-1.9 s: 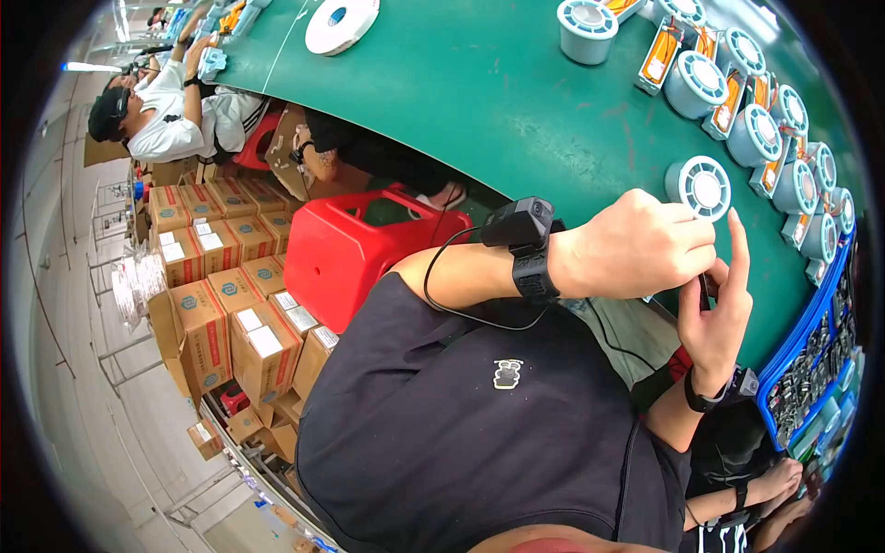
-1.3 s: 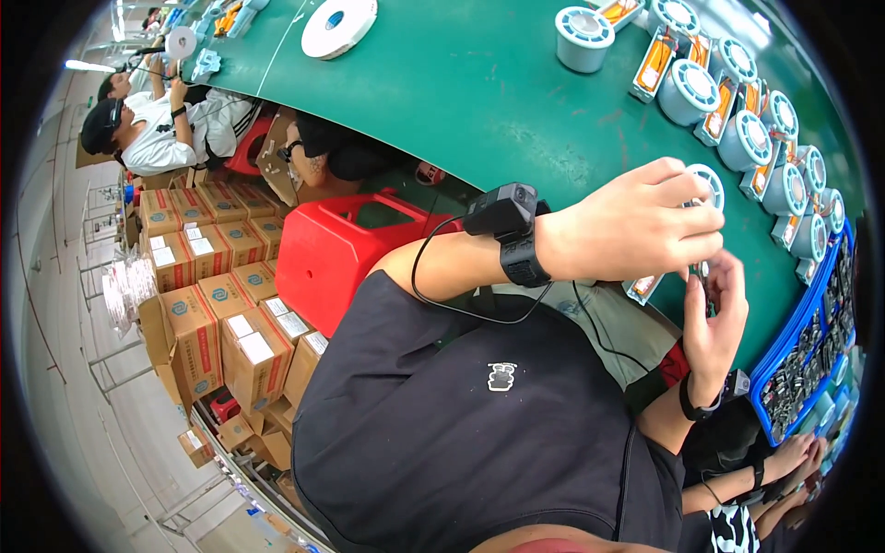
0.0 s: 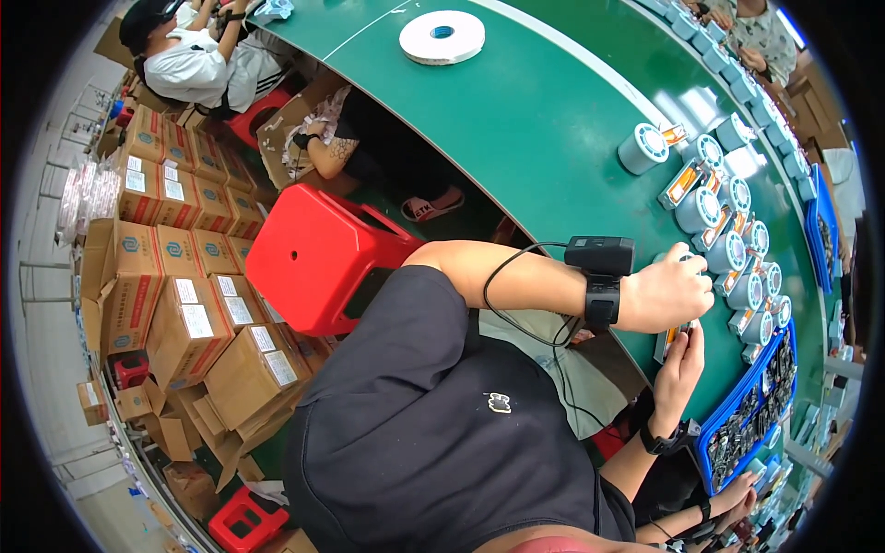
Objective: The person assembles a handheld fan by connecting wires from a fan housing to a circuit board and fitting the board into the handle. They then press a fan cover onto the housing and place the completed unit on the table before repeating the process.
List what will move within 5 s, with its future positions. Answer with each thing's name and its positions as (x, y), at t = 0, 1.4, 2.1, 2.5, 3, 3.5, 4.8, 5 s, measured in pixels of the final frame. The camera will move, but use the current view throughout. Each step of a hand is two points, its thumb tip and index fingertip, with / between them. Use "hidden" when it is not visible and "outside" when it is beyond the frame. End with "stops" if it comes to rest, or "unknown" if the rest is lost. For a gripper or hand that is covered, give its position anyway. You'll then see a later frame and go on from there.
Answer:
light blue handheld fan housing: (683, 290) (679, 296) (651, 41) (687, 85) stops
light blue handheld fan housing: (650, 145) (650, 145) (650, 145) (641, 134) (673, 295) (696, 302) stops
narrow black circuit board: (684, 329) (678, 321) (671, 51) (713, 97) stops
narrow black circuit board: hidden hidden hidden hidden hidden (757, 414) (634, 280) (644, 276)
left hand: (683, 310)/(680, 304) (661, 294)/(668, 295) (646, 47)/(636, 38) (630, 156)/(630, 112) (649, 289)/(671, 303) unknown
right hand: (684, 328)/(684, 317) (661, 337)/(675, 312) (673, 337)/(672, 323) (744, 409)/(752, 400) (737, 412)/(748, 406) (749, 410)/(752, 415) (657, 297)/(667, 286) (660, 295)/(669, 286)

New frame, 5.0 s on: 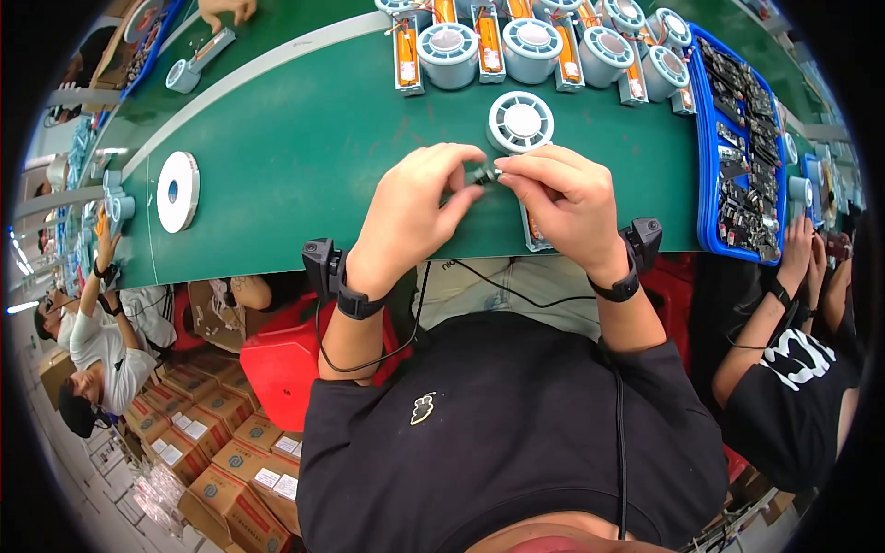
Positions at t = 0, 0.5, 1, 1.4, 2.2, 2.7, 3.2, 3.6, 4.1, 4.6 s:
narrow black circuit board: (477, 177) hidden hidden hidden hidden (484, 190) (503, 182) (493, 198) (469, 199) (451, 198)
left hand: (476, 195)/(475, 167) (461, 158)/(458, 139) (557, 163)/(562, 148) (589, 220)/(596, 211) (459, 180)/(458, 160) (494, 206)/(490, 177) (515, 201)/(512, 162) (505, 222)/(508, 193) (498, 209)/(492, 166) (482, 211)/(478, 166)
right hand: (510, 177)/(505, 164) (458, 162)/(476, 164) (463, 134)/(467, 123) (506, 128)/(516, 120) (477, 190)/(484, 188) (501, 197)/(509, 192) (518, 181)/(528, 183) (511, 199)/(529, 197) (537, 227)/(562, 231) (505, 217)/(501, 207)

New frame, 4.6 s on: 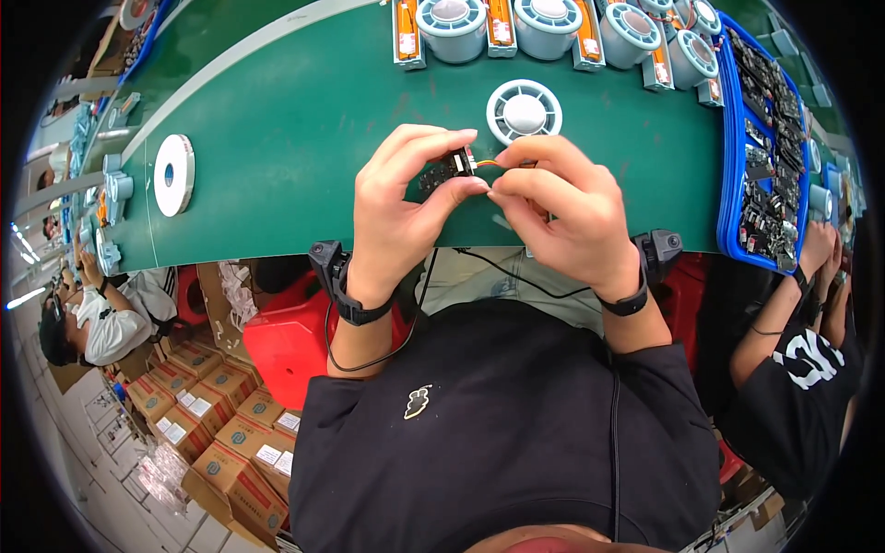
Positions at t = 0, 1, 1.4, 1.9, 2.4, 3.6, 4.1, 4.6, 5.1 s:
narrow black circuit board: (445, 170) (448, 174) (465, 172) (502, 180) (501, 186) hidden (462, 188) (479, 156) (490, 145)
left hand: (480, 183)/(475, 133) (482, 185)/(480, 137) (478, 187)/(484, 143) (510, 198)/(509, 154) (509, 200)/(511, 157) (501, 185)/(508, 166) (453, 190)/(472, 160) (487, 191)/(499, 152) (504, 208)/(512, 170)
right hand: (507, 190)/(501, 179) (541, 220)/(522, 214) (528, 191)/(520, 188) (527, 169)/(527, 166) (530, 182)/(536, 149) (518, 193)/(525, 153) (526, 163)/(538, 150) (542, 178)/(535, 166) (537, 186)/(523, 176)

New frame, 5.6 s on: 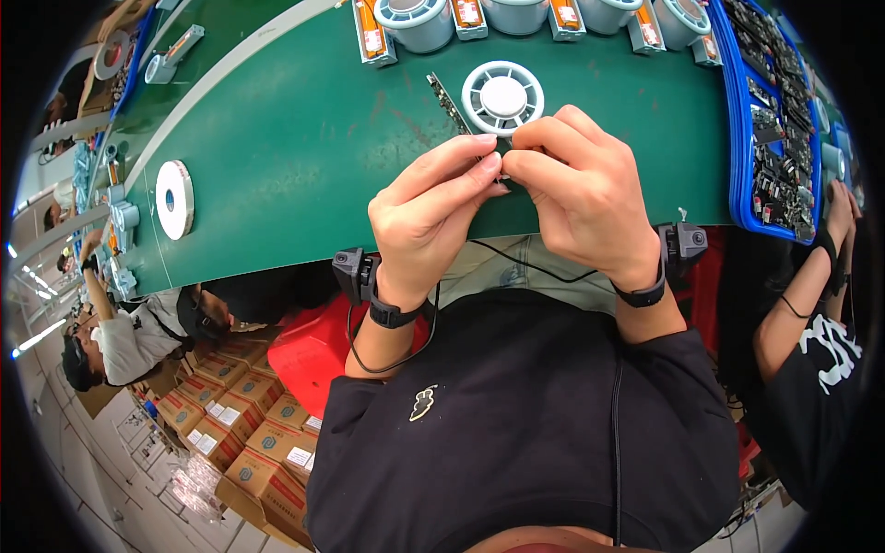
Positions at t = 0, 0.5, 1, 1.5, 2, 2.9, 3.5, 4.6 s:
light blue handheld fan housing: (506, 122) (506, 122) (506, 122) (514, 122) (497, 101) (471, 73) (508, 124) (541, 135)
narrow black circuit board: (458, 120) (468, 120) (449, 127) (525, 161) hidden hidden (552, 154) (592, 169)
left hand: (493, 177)/(499, 155) (497, 178)/(506, 160) (490, 182)/(494, 155) (455, 140)/(471, 117) (500, 122)/(514, 118) (464, 77)/(460, 69) (486, 148)/(500, 128) (512, 160)/(508, 154)
right hand: (527, 171)/(517, 163) (529, 175)/(527, 170) (523, 174)/(521, 163) (532, 176)/(525, 163) (504, 96)/(533, 83) (509, 122)/(522, 103) (537, 170)/(546, 138) (611, 167)/(598, 136)

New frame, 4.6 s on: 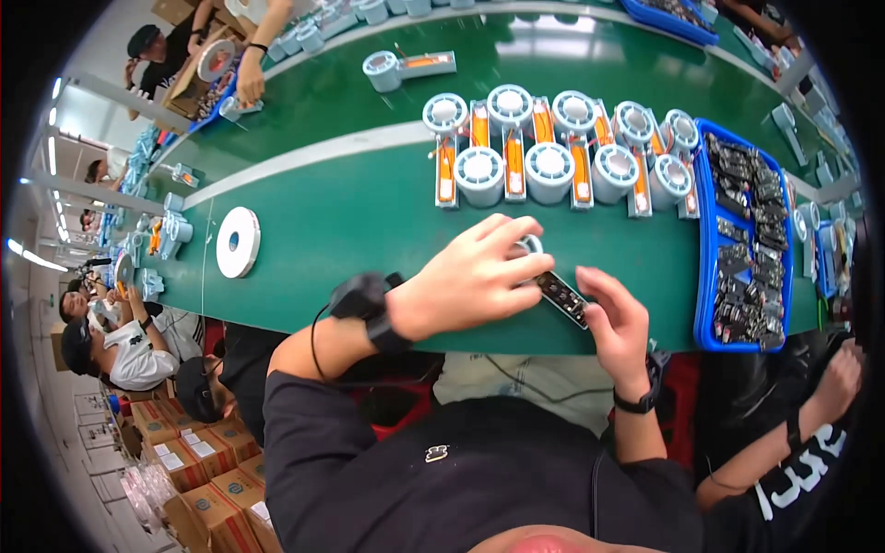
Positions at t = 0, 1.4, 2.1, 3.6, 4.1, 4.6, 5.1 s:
light blue handheld fan housing: (541, 272) (354, 96) (354, 96) hidden hidden hidden hidden
light blue handheld fan housing: (401, 68) (554, 286) (541, 275) stops
narrow black circuit board: (561, 296) (381, 73) hidden hidden hidden hidden hidden
narrow black circuit board: hidden hidden (519, 362) (535, 326) (538, 299) (485, 288) (504, 297)
left hand: (518, 286)/(516, 282) (524, 279)/(575, 273) (525, 320)/(538, 283) (527, 301)/(540, 274) (535, 316)/(539, 302) (496, 307)/(502, 276) (502, 309)/(509, 284)
right hand: (587, 300)/(582, 277) (744, 205)/(735, 188) (544, 353)/(536, 347) (540, 292)/(538, 287) (559, 288)/(559, 264) (535, 298)/(520, 266) (525, 288)/(520, 282)

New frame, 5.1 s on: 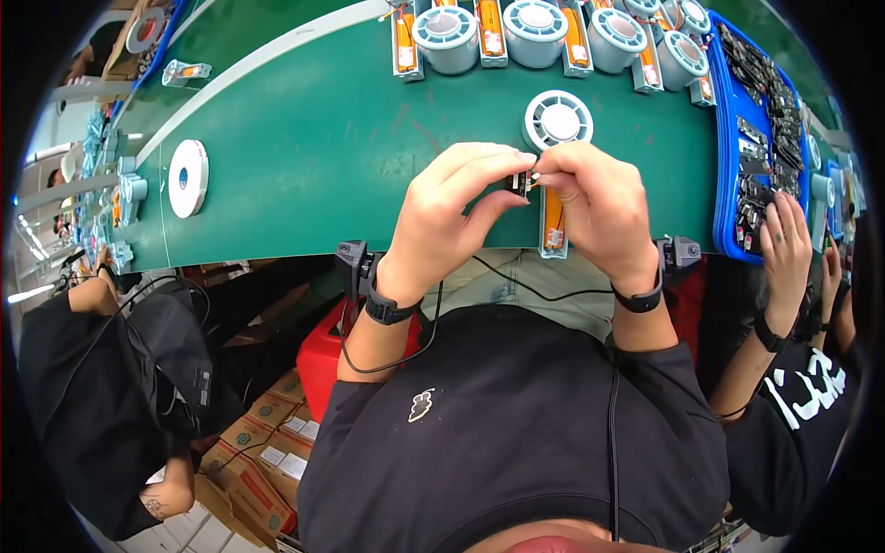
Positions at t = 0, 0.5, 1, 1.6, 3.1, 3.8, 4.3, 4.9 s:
light blue handheld fan housing: (556, 149) (556, 149) (556, 149) (556, 149) (556, 149) (556, 149) (564, 199) (570, 175)
narrow black circuit board: (517, 182) (511, 168) hidden hidden (526, 143) (552, 194) (575, 193) (597, 193)
left hand: (513, 198)/(525, 164) (514, 181)/(519, 143) (555, 186)/(554, 173) (562, 196)/(576, 176) (539, 197)/(556, 185) (558, 198)/(574, 154) (565, 189)/(584, 182) (564, 177)/(567, 174)
right hand: (544, 170)/(540, 161) (542, 157)/(532, 150) (585, 165)/(580, 144) (586, 176)/(584, 160) (567, 198)/(569, 190) (580, 248)/(605, 231) (592, 227)/(593, 209) (588, 205)/(592, 182)

